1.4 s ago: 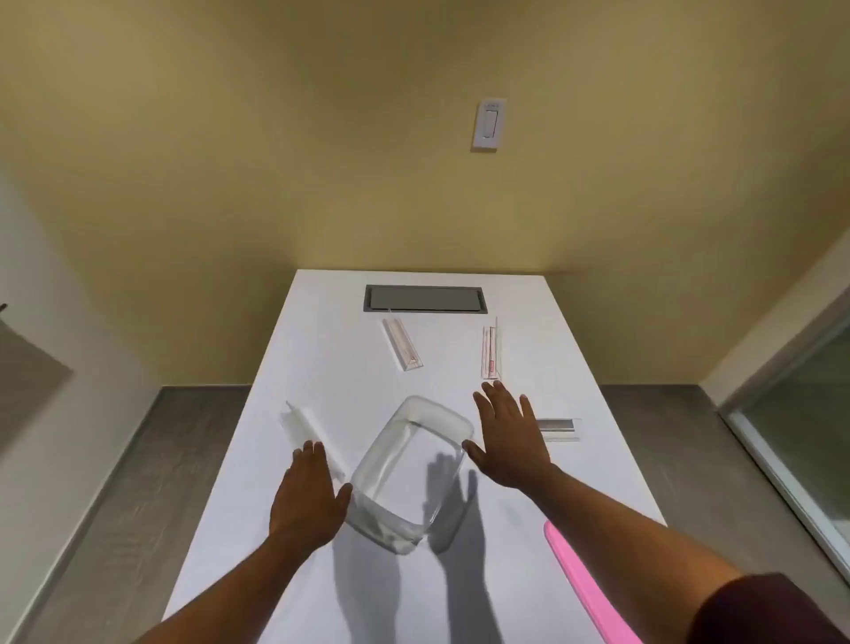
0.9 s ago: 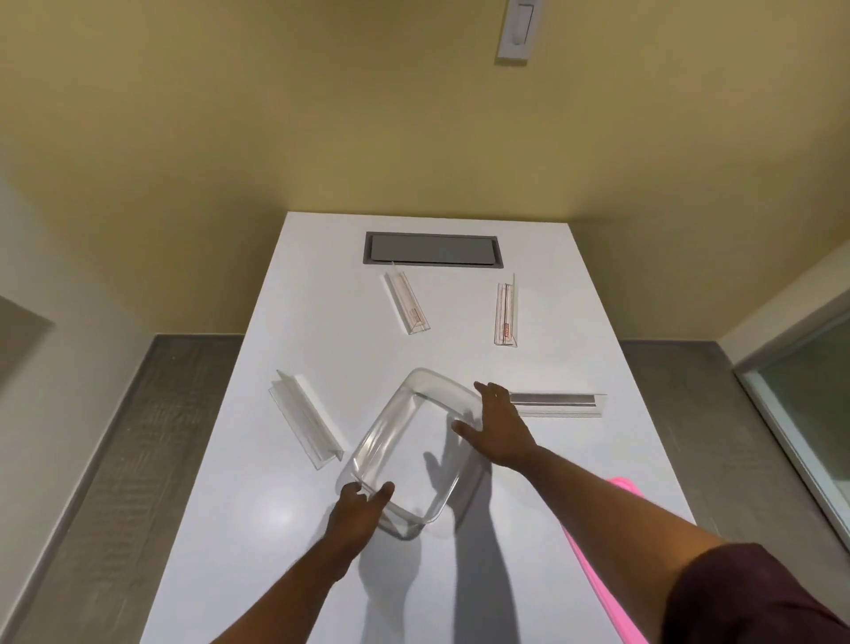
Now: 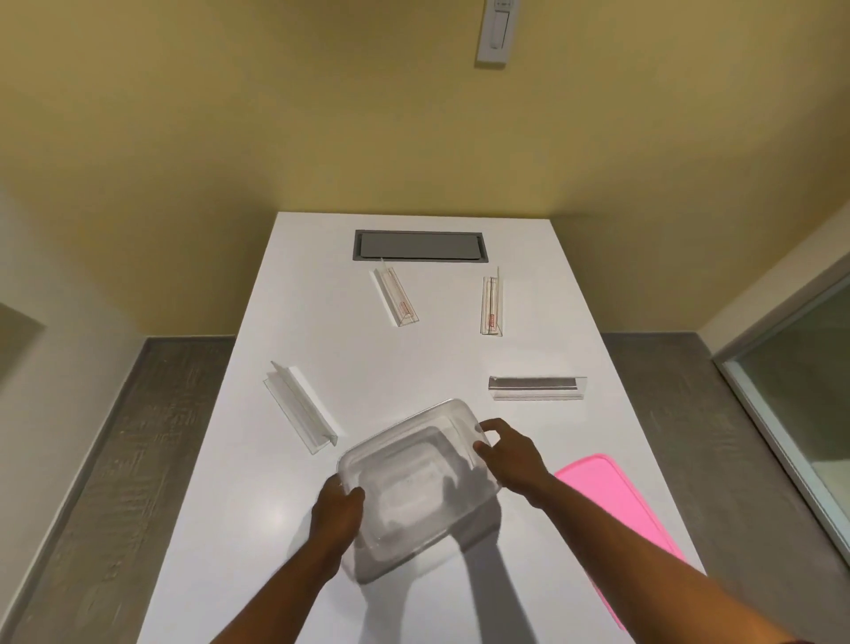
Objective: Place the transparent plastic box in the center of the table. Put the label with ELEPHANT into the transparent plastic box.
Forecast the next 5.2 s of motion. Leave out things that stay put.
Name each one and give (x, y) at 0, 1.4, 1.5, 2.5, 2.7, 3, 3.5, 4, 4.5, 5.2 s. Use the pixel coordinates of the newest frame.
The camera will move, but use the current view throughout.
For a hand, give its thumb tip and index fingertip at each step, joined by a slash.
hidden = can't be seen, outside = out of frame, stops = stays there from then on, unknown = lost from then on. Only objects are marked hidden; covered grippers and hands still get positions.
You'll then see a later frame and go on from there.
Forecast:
transparent plastic box: (418, 481) (436, 585) stops
ELEPHANT label in clear holder: (301, 406) (301, 406) (301, 406) (295, 403) (297, 402) (298, 397) (340, 436) (424, 534) (443, 597) (437, 615)
left hand: (356, 497)/(358, 485) (356, 588)/(355, 565) (351, 577)/(338, 556) (297, 394)/(296, 412) (308, 406)/(303, 415) (304, 411)/(303, 415) (328, 433)/(314, 436) (357, 535)/(365, 501) (385, 594)/(395, 569) (368, 597)/(380, 590)
right hand: (478, 444)/(477, 434) (514, 581)/(519, 560) (514, 570)/(528, 548) (335, 432)/(332, 431) (329, 433)/(330, 428) (335, 419)/(337, 425) (382, 466)/(380, 443) (479, 545)/(469, 516) (496, 592)/(481, 558) (494, 611)/(488, 594)

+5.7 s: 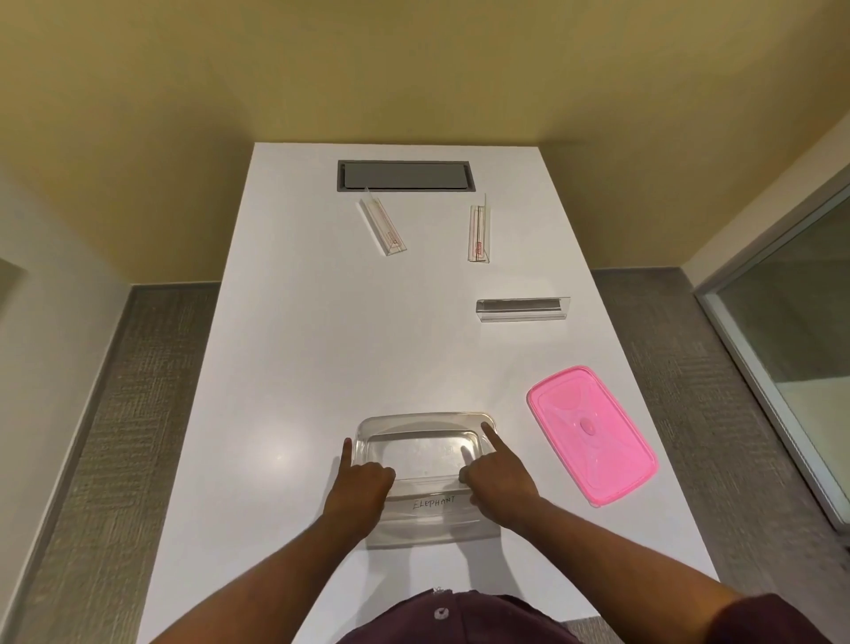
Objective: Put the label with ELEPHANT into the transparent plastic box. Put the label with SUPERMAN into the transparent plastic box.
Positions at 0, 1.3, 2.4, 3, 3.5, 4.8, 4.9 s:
SUPERMAN label in clear holder: (522, 308) (522, 308) (495, 312) (420, 332) (399, 402) (428, 467) (429, 466)
left hand: (368, 488)/(379, 482) (445, 325)/(449, 330) (464, 298)/(449, 284) (436, 343)/(423, 342) (396, 413)/(394, 390) (378, 456)/(387, 457) (374, 458)/(388, 459)
right hand: (489, 490)/(483, 485) (544, 314)/(545, 326) (542, 332)/(543, 323) (460, 390)/(458, 375) (439, 398)/(427, 367) (460, 467)/(455, 454) (462, 468)/(458, 462)

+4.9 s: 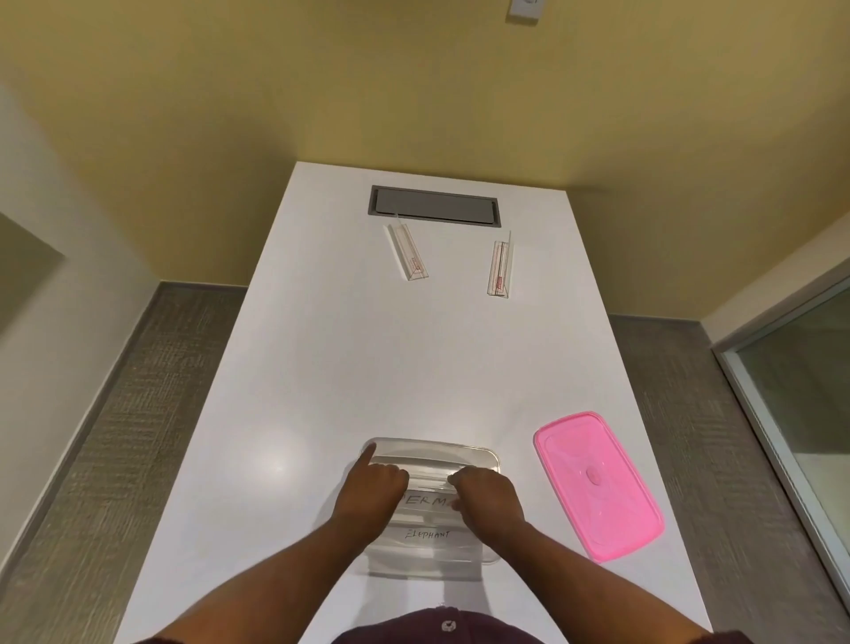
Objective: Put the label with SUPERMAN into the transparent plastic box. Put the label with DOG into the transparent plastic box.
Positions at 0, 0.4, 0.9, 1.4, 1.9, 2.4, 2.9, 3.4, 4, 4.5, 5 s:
DOG label in clear holder: (499, 267) (499, 267) (499, 267) (499, 267) (499, 267) (499, 267) (505, 268) (468, 325) (440, 408) (430, 387) (438, 414)
left hand: (375, 481)/(389, 484) (369, 489)/(389, 480) (371, 489)/(391, 474) (406, 407)/(410, 412) (388, 376)/(377, 352) (397, 373)/(388, 344) (396, 370)/(387, 345) (409, 356)/(413, 310) (435, 413)/(447, 388) (417, 395)/(419, 398) (433, 422)/(426, 410)
right hand: (462, 503)/(459, 496) (474, 491)/(458, 488) (473, 488)/(457, 480) (464, 433)/(462, 434) (511, 307)/(506, 307) (497, 276)/(507, 291) (514, 290)/(509, 293) (496, 355)/(486, 356) (494, 415)/(474, 417) (456, 396)/(449, 383) (474, 444)/(468, 425)

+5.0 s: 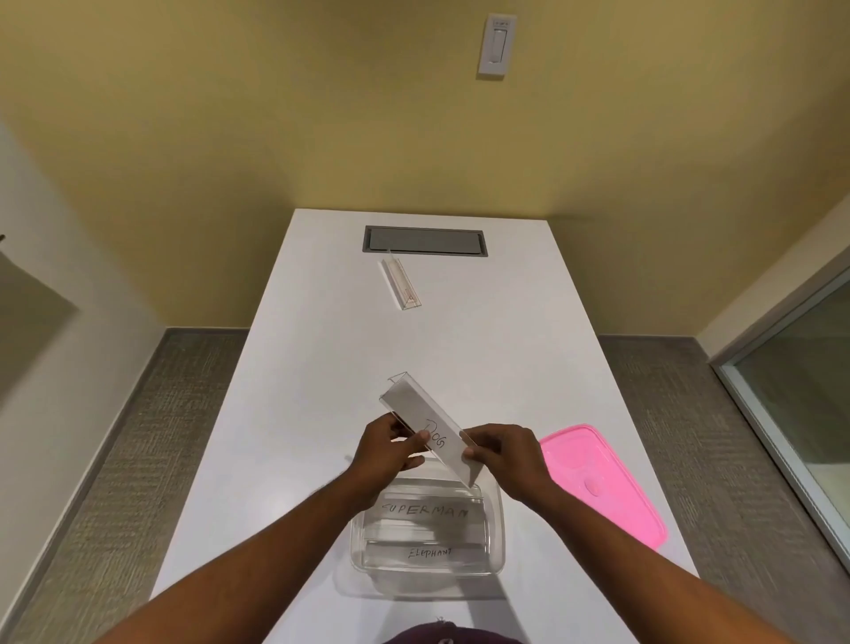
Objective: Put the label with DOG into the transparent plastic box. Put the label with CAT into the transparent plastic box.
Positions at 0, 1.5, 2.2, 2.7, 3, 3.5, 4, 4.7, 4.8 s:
DOG label in clear holder: (432, 429) (422, 550) stops
CAT label in clear holder: (400, 281) (400, 281) (400, 281) (400, 281) (400, 281) (404, 281) (407, 343) (432, 454) (433, 464)
left hand: (426, 434)/(420, 425) (367, 529)/(383, 525) (363, 427)/(361, 422) (350, 392)/(339, 370) (348, 395)/(339, 370) (350, 397)/(340, 372) (364, 386)/(344, 340) (393, 462)/(403, 427) (396, 471)/(407, 436)
right hand: (468, 456)/(461, 438) (463, 538)/(449, 524) (432, 403)/(431, 406) (421, 339)/(422, 339) (403, 304)/(417, 299) (414, 289)/(412, 296) (440, 345)/(436, 348) (461, 426)/(466, 408) (449, 451)/(456, 417)

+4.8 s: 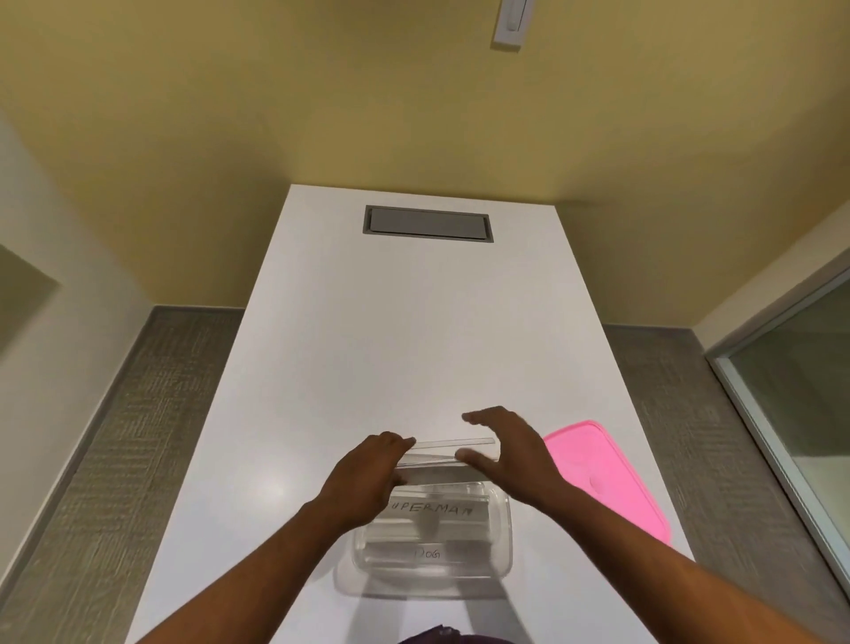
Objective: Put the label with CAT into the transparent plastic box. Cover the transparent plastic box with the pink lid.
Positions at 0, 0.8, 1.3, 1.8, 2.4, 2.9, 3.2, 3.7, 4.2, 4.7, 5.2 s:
CAT label in clear holder: (438, 461) (430, 502) (431, 504) (429, 503) (430, 506) (430, 506) (430, 506) (430, 506) (430, 506) (430, 506) hidden
pink plastic lid: (603, 489) (603, 489) (603, 489) (603, 489) (603, 489) (586, 491) (590, 496) (602, 447) (519, 438) (450, 450) (435, 501)
left hand: (402, 470)/(414, 434) (381, 502)/(388, 504) (371, 500)/(392, 501) (362, 519)/(384, 512) (489, 475)/(496, 476) (604, 515)/(575, 490) (607, 516)/(570, 491) (590, 428)/(580, 445) (479, 427)/(482, 420) (391, 478)/(391, 449) (361, 526)/(370, 487)
right hand: (459, 453)/(466, 416) (481, 507)/(457, 480) (467, 509)/(459, 487) (475, 508)/(461, 493) (548, 469)/(542, 474) (639, 522)/(652, 497) (651, 524)/(662, 502) (674, 492)/(676, 482) (585, 487)/(586, 464) (527, 521)/(519, 456) (498, 529)/(510, 524)

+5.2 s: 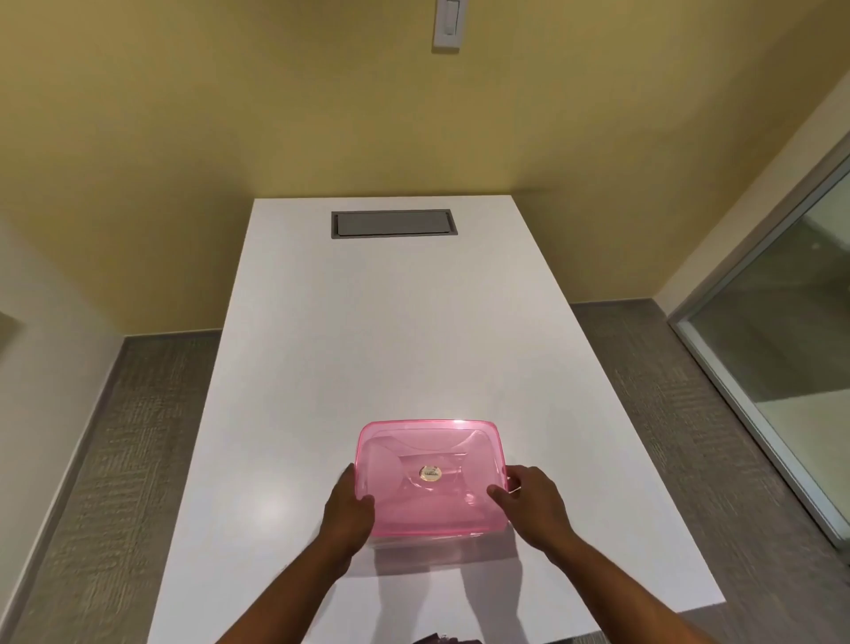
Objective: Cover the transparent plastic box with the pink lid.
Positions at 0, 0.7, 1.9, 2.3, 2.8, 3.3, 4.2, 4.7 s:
left hand: (363, 502)/(366, 467) (366, 514)/(358, 478) (359, 440)/(369, 449) (359, 440)/(366, 450) (362, 440)/(371, 444) (405, 537)/(389, 436) (405, 537)/(370, 432) (383, 468)/(368, 454)
right hand: (489, 487)/(500, 483) (482, 502)/(497, 478) (487, 433)/(487, 448) (484, 432)/(489, 448) (482, 425)/(483, 439) (453, 545)/(452, 440) (452, 538)/(465, 434) (480, 465)/(479, 456)

